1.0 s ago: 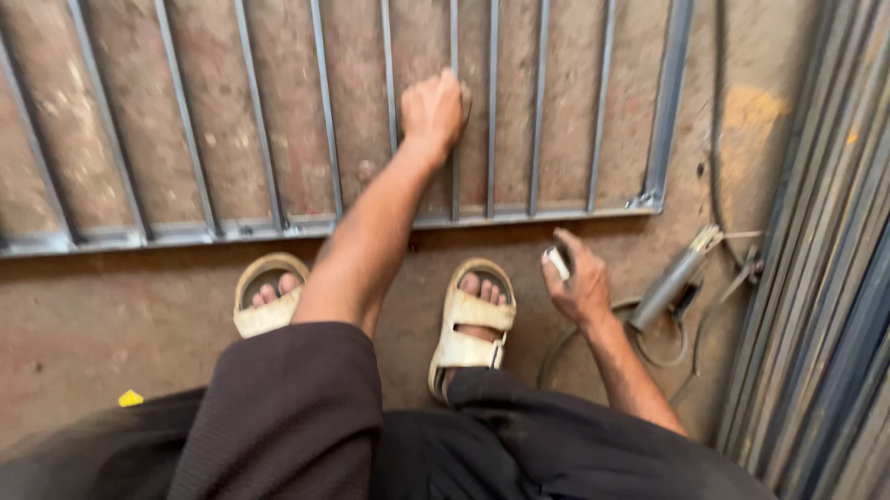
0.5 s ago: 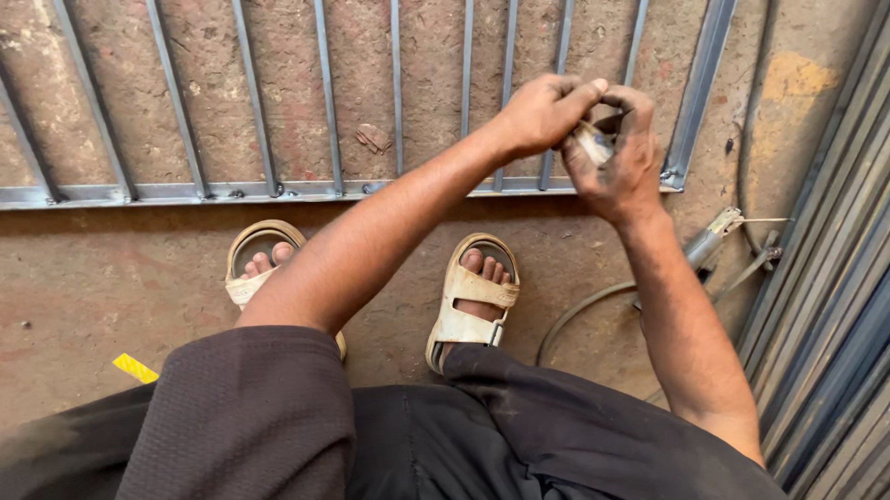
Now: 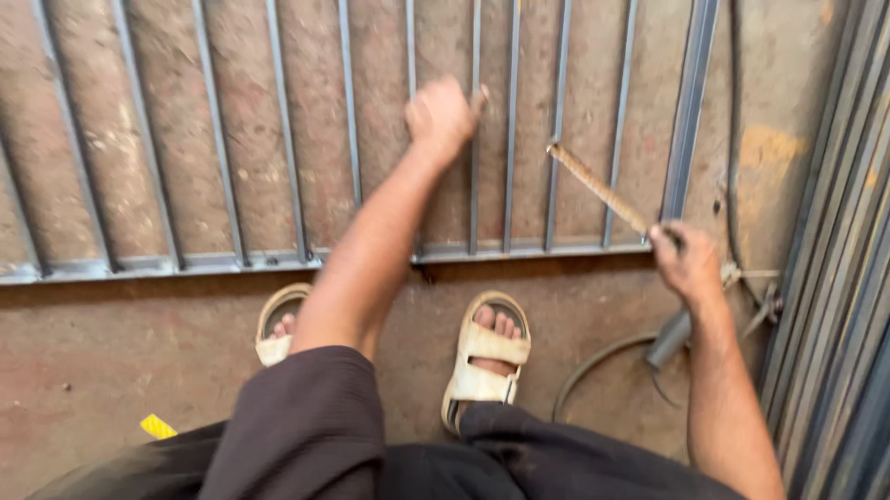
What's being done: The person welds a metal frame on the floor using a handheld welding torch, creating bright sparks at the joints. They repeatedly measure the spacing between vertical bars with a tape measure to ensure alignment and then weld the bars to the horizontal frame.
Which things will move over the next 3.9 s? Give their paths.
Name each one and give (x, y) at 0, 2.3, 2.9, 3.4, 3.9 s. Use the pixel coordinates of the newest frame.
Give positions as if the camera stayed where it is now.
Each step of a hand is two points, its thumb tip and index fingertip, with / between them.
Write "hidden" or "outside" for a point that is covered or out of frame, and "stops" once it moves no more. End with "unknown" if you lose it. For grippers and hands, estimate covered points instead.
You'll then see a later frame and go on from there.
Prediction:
white and blue tape measure: (670, 242) (573, 223) (570, 226) (581, 237) (608, 259)
thin square steel bar: (476, 122) hidden hidden (461, 112) (459, 71)
right hand: (651, 232)/(656, 228) (555, 219)/(564, 216) (552, 223)/(561, 220) (566, 230)/(578, 228) (597, 253)/(605, 248)

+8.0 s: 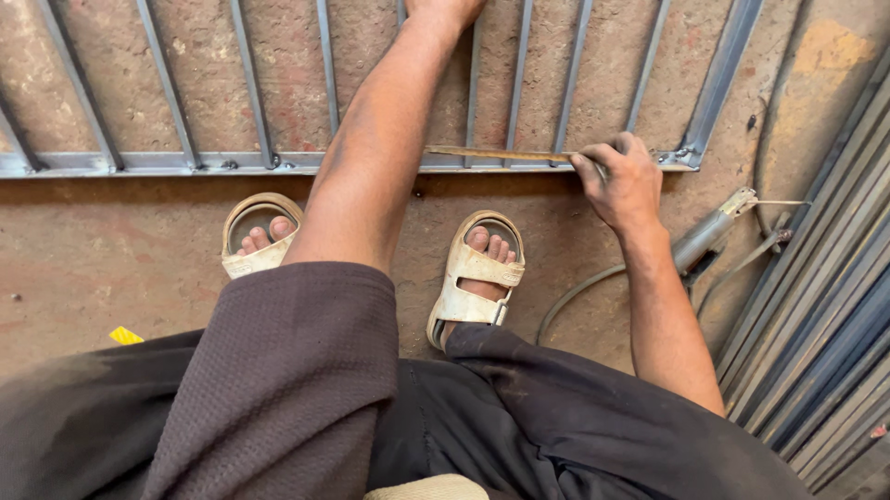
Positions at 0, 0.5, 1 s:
white and blue tape measure: (595, 167) (573, 270) (573, 270)
grey welding electrode holder: (706, 233) (706, 233) (726, 257)
right hand: (572, 161)/(582, 153) (632, 225)/(646, 223) (727, 231)/(754, 241)

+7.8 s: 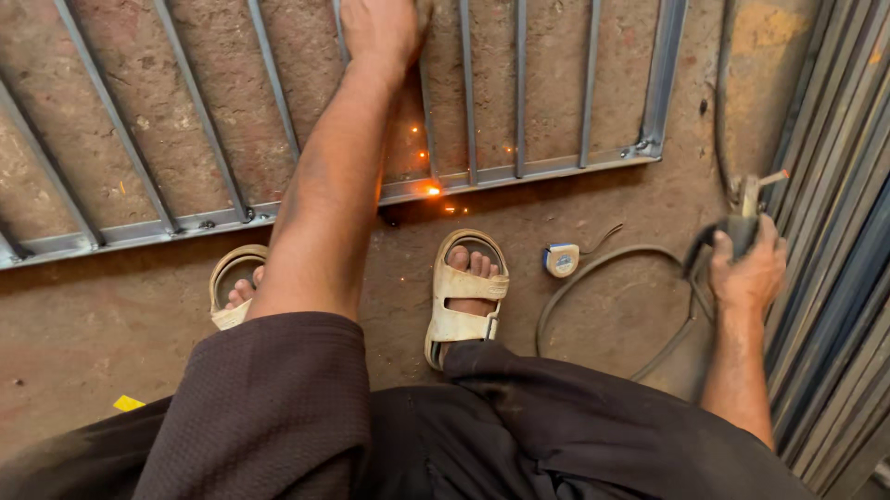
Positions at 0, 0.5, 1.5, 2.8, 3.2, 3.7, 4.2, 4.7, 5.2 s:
white and blue tape measure: (560, 260) (560, 260) (528, 259) (599, 219) (590, 233) (590, 226) (619, 193) (600, 233) (630, 168)
grey welding electrode holder: (741, 233) (709, 292) stops
thin square steel bar: (469, 92) (469, 92) (469, 92) (541, 65) (574, 60) (571, 65) (538, 2) outside outside
right hand: (716, 236)/(763, 217) (585, 258)/(597, 232) (515, 269)/(531, 238) (573, 211)/(578, 203) (568, 224)/(572, 217) (567, 220)/(573, 214) (589, 192)/(599, 182) (570, 216)/(579, 205) (597, 154)/(606, 141)

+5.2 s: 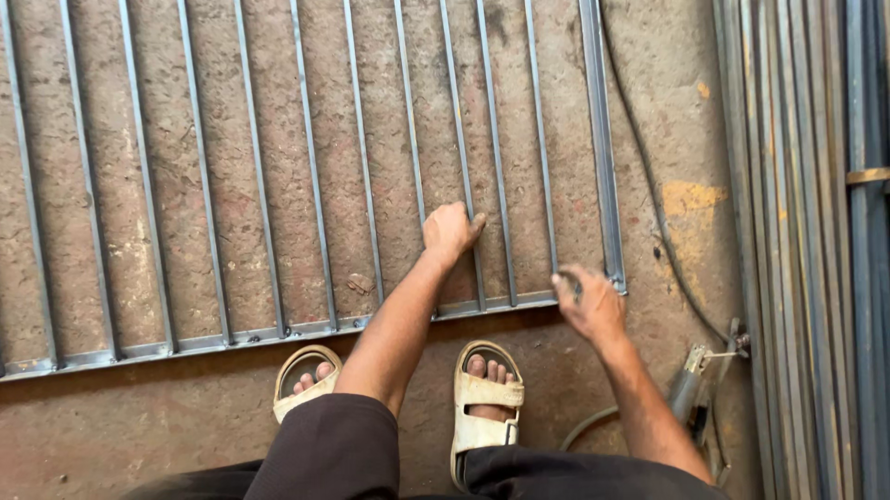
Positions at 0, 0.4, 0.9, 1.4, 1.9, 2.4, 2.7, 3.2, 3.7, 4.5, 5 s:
white and blue tape measure: (570, 286) (585, 291) (587, 317) stops
thin square steel bar: (462, 156) (475, 164) (468, 157) (472, 158) (487, 159) (494, 147) (489, 153) (491, 155) (490, 158) (489, 232) (484, 236)
left hand: (484, 216)/(461, 218) (486, 170)/(464, 170) (485, 152)/(460, 159) (483, 149)/(464, 159) (495, 132)/(478, 145) (502, 131)/(485, 141) (496, 133)/(480, 145) (493, 125)/(483, 144) (491, 127)/(478, 143) unknown
right hand: (554, 279)/(562, 269) (571, 266)/(583, 263) (479, 294)/(493, 300) (478, 296)/(494, 300) (491, 290)/(508, 295) (491, 289)/(509, 292) (491, 292)/(508, 295) (493, 287)/(510, 294) (493, 286)/(509, 292) (483, 253)/(502, 260) (479, 254)/(498, 263)

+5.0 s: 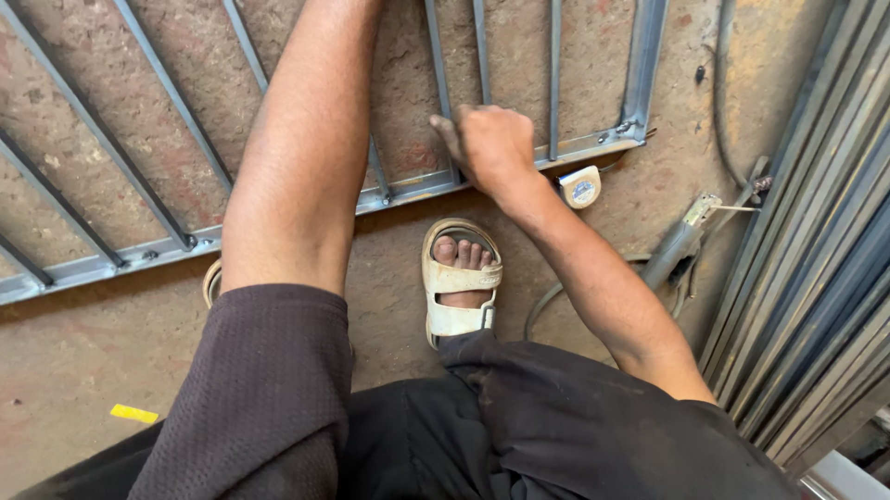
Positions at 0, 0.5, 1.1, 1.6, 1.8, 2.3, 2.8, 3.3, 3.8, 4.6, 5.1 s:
thin square steel bar: (483, 76) (471, 53) outside (470, 36) (473, 38) outside outside (475, 32) outside (491, 41) (499, 71)
thin square steel bar: (555, 81) (555, 81) (555, 81) (555, 81) (555, 81) outside outside (583, 10) (573, 52) stops
right hand: (436, 120)/(465, 131) (473, 137)/(497, 129) (475, 146)/(487, 140) (478, 107)/(493, 105) (537, 58)/(574, 50) (569, 71)/(579, 77) (575, 71)/(583, 77) (538, 56)/(562, 60) (505, 111)/(525, 111) (492, 124)/(512, 128) (564, 203)/(579, 173)

